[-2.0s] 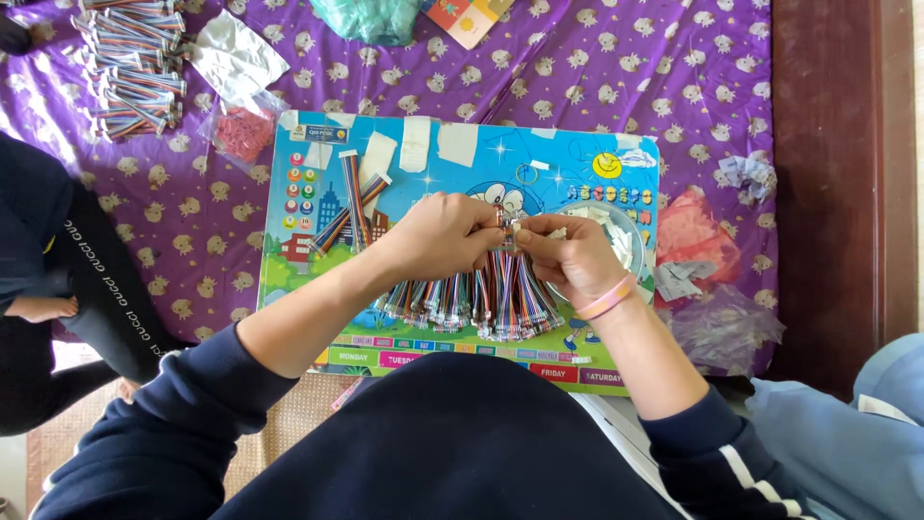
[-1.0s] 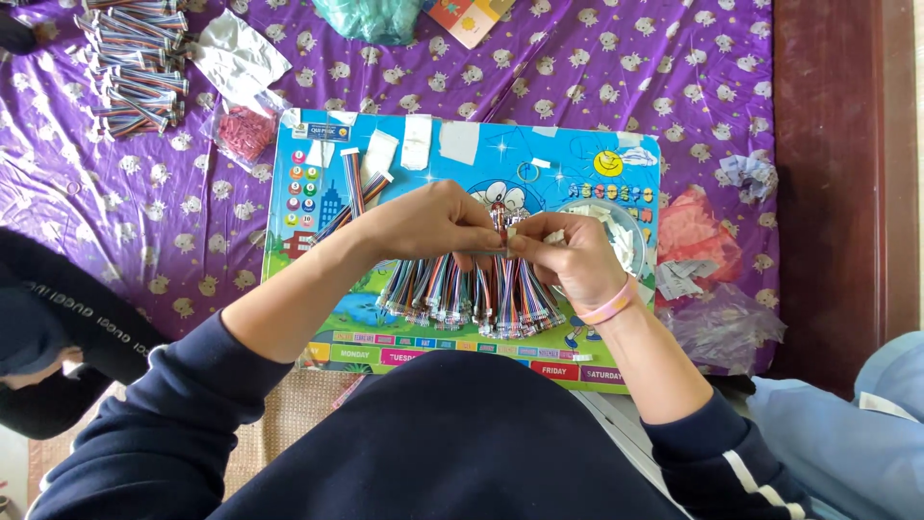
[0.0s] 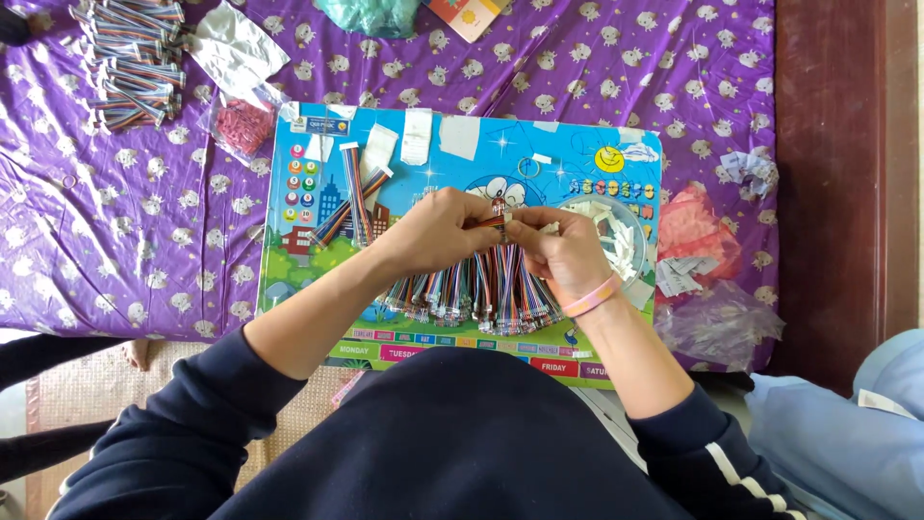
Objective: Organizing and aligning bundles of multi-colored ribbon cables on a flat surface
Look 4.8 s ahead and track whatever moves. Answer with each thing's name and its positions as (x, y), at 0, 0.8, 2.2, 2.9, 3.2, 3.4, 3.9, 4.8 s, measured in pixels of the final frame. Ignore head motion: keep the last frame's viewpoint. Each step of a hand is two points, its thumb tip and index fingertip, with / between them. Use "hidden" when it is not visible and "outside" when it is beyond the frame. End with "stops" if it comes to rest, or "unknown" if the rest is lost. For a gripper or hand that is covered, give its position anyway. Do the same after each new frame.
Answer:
multicolored ribbon cable: (469, 227) (318, 181) stops
multicolored ribbon cable: hidden (495, 228) (482, 201) (483, 258) (484, 259) (482, 259) (457, 246) (455, 257)
left hand: (494, 234)/(487, 243) (491, 248)/(503, 258) (480, 123)/(496, 137) (522, 224)/(520, 233) (523, 227)/(521, 236) (532, 225)/(530, 239) (497, 201)/(505, 211) (505, 238)/(510, 244)
right hand: (507, 227)/(509, 220) (525, 263)/(527, 279) (498, 269)/(499, 288) (527, 192)/(526, 222) (524, 189)/(519, 213) (526, 193)/(522, 216) (551, 193)/(543, 205) (519, 231)/(511, 219)

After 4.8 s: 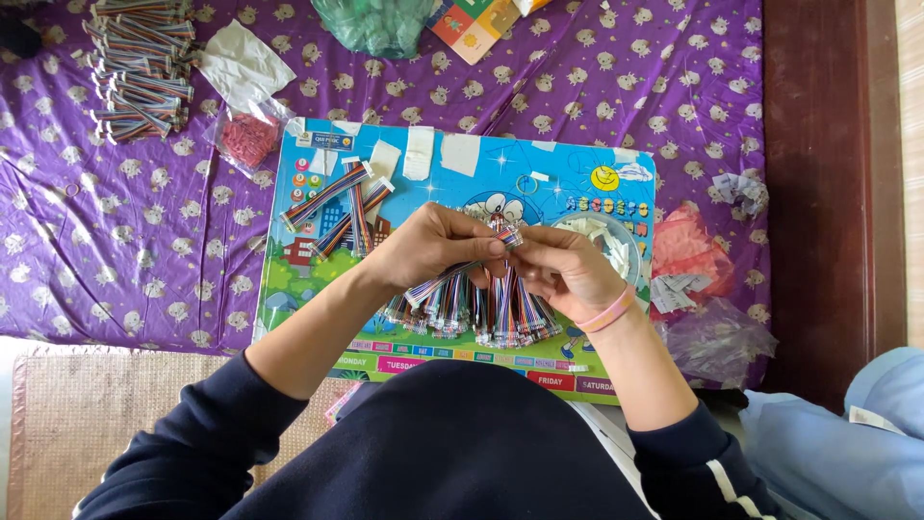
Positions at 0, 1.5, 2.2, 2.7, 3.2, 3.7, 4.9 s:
multicolored ribbon cable: (456, 270) (431, 273) stops
small white plastic connector: (518, 240) (516, 263) (513, 263) (512, 266) (513, 264) (509, 264) (504, 271)
left hand: (505, 252)/(510, 258) (492, 276)/(493, 277) (488, 275)/(489, 275) (487, 279)/(488, 279) (489, 272)/(492, 273) (484, 274)/(487, 275) (484, 279)/(487, 281)
right hand: (519, 246)/(511, 234) (523, 265)/(511, 252) (523, 267)/(513, 246) (520, 272)/(510, 250) (520, 266)/(509, 247) (512, 266)/(506, 256) (508, 273)/(504, 267)

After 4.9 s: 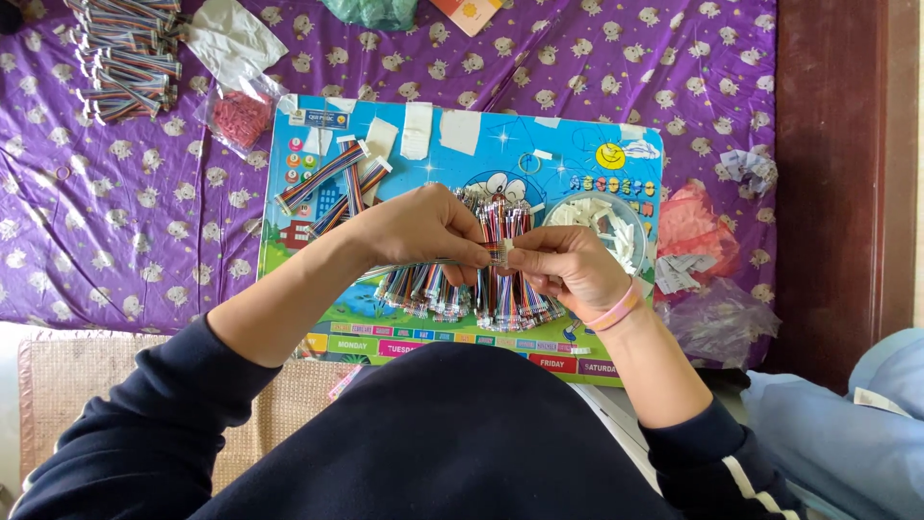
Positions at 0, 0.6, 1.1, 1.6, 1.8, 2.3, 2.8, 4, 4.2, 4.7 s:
multicolored ribbon cable: (427, 260) (428, 271) (434, 271) (453, 253) (451, 249) (321, 188) stops
multicolored ribbon cable: hidden hidden hidden hidden hidden hidden (465, 265) (498, 195) (473, 208) (483, 281)
small white plastic connector: (507, 254) (505, 254) (502, 253) (507, 236) (498, 237) (371, 176) stops
left hand: (486, 263)/(489, 266) (496, 256)/(499, 274) (489, 255)/(494, 272) (490, 236)/(477, 254) (482, 232)/(470, 255) (460, 276)/(427, 275) (454, 260)/(433, 276) (519, 222)/(506, 253) (467, 149)/(481, 158) (522, 237)/(521, 247)
right hand: (511, 256)/(507, 250) (512, 253)/(509, 247) (503, 253)/(501, 251) (510, 243)/(508, 233) (501, 242)/(499, 234) (517, 227)/(508, 229) (454, 269)/(459, 290) (494, 266)/(504, 291) (494, 278)/(501, 299) (516, 194)/(512, 205)

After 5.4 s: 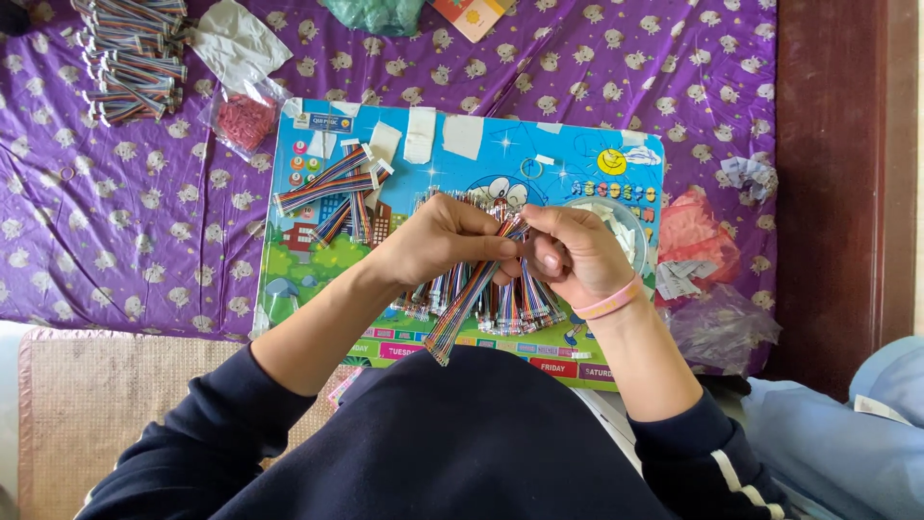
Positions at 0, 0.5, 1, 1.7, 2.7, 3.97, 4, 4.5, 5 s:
left hand: (518, 251)/(508, 269) (513, 246)/(510, 263) (510, 243)/(506, 258) (523, 262)/(519, 271) (518, 266)/(514, 274) (521, 274)/(517, 280) (520, 273)/(516, 279) (521, 261)/(517, 272) (513, 256)/(507, 264)
right hand: (524, 210)/(540, 248) (530, 208)/(524, 236) (526, 224)/(521, 236) (532, 219)/(522, 225) (531, 238)/(527, 240) (523, 233)/(512, 249) (525, 233)/(514, 250) (521, 225)/(517, 241) (526, 209)/(514, 250)

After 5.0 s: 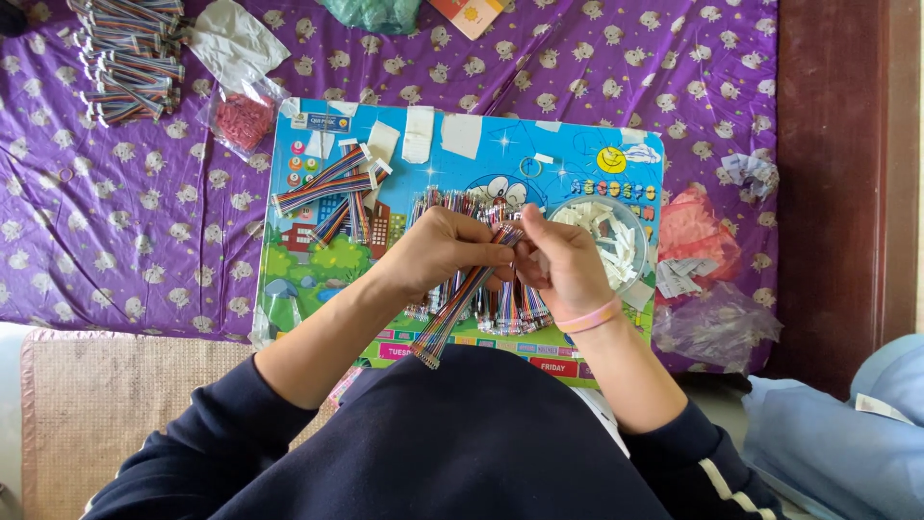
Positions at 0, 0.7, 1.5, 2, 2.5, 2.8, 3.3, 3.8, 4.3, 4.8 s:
multicolored ribbon cable: (465, 295) (468, 289) (461, 287) (462, 291) (459, 292) (458, 294) (462, 271) (462, 267) (451, 263) (441, 283)
left hand: (513, 258)/(506, 266) (513, 242)/(512, 256) (506, 244)/(506, 256) (512, 249)/(512, 261) (513, 247)/(508, 260) (512, 250)/(509, 261) (512, 224)/(515, 234) (517, 224)/(520, 232) (497, 225)/(498, 237) (492, 266)/(494, 275)
right hand: (526, 210)/(514, 251) (509, 216)/(500, 227) (525, 210)/(519, 253) (504, 208)/(498, 230) (505, 207)/(502, 243) (499, 213)/(490, 235) (511, 191)/(498, 206) (509, 187)/(496, 211) (532, 237)/(516, 210) (520, 257)/(506, 223)

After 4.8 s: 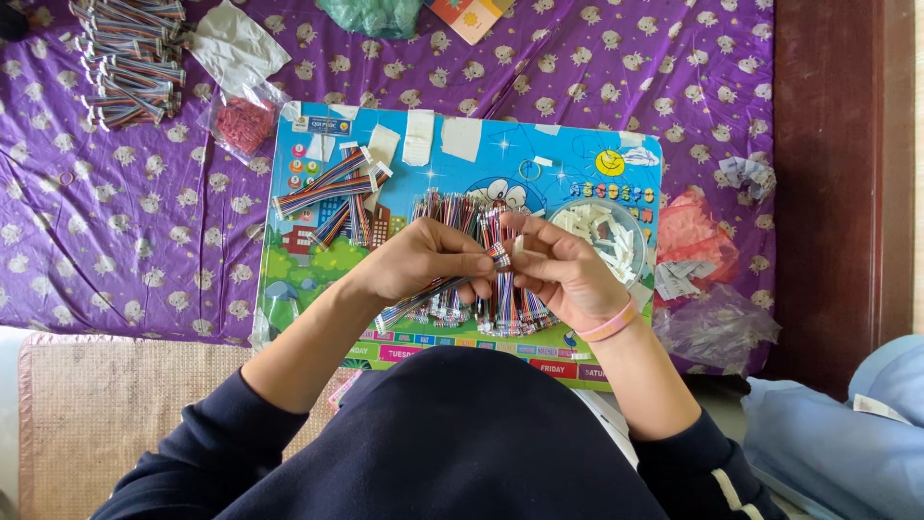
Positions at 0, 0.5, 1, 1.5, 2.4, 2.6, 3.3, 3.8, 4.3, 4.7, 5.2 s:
multicolored ribbon cable: (440, 285) (438, 292) (441, 289) (432, 276) (433, 270) (432, 269) (437, 269) (444, 270) (443, 286) (453, 268) (444, 262)
small white plastic connector: (518, 246) (513, 259) (513, 264) (515, 253) (514, 258) (514, 260) hidden hidden hidden hidden (521, 236)
left hand: (491, 268)/(494, 277) (491, 284)/(496, 289) (501, 279)/(510, 282) (500, 272)/(502, 274) (496, 268)/(496, 273) (496, 268)/(496, 273) (498, 258)/(502, 259) (502, 247)/(506, 255) (513, 254)/(514, 268) (509, 246)/(514, 261) (495, 230)/(501, 239)
right hand: (518, 259)/(505, 225) (520, 266)/(504, 246) (514, 264)/(495, 237) (529, 258)/(516, 244) (525, 259)/(513, 251) (523, 261)/(512, 252) (520, 247)/(505, 246) (524, 237)/(510, 243) (520, 224)/(507, 236) (526, 216)/(510, 245) (533, 240)/(511, 211)

